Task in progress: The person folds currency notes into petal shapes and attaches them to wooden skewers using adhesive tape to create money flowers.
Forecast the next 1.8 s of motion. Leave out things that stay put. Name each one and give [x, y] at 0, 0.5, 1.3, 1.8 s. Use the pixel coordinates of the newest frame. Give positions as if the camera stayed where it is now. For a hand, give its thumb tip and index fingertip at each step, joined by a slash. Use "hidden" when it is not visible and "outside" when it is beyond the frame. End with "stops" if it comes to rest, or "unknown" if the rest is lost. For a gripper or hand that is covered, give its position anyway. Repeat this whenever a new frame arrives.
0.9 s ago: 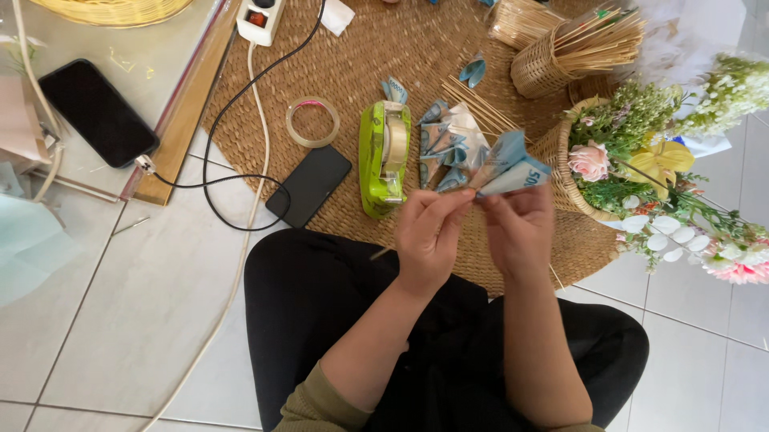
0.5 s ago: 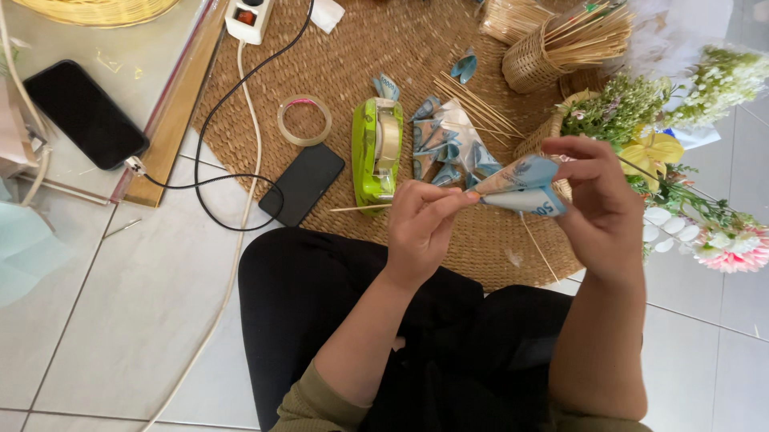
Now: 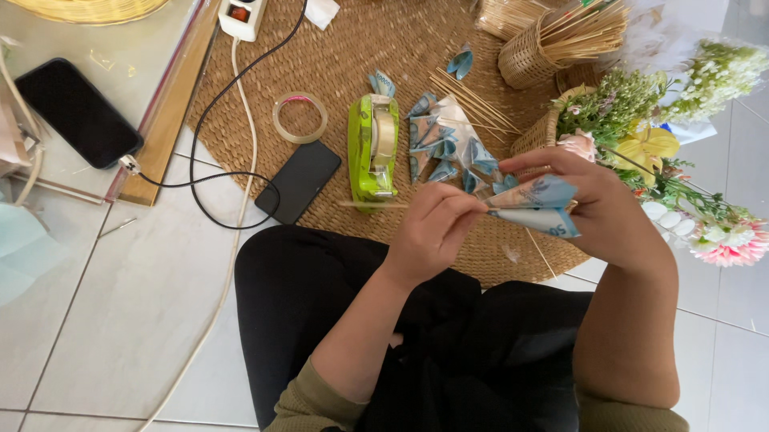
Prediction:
blue folded banknote flower on a wooden skewer: [531, 205] [519, 207] [514, 203] [517, 188]
left hand: [477, 218]/[484, 215] [482, 219]/[482, 220] [477, 213]/[481, 212] [487, 206]/[486, 186]
right hand: [520, 223]/[500, 206] [506, 225]/[494, 214] [496, 221]/[485, 211] [491, 198]/[490, 188]

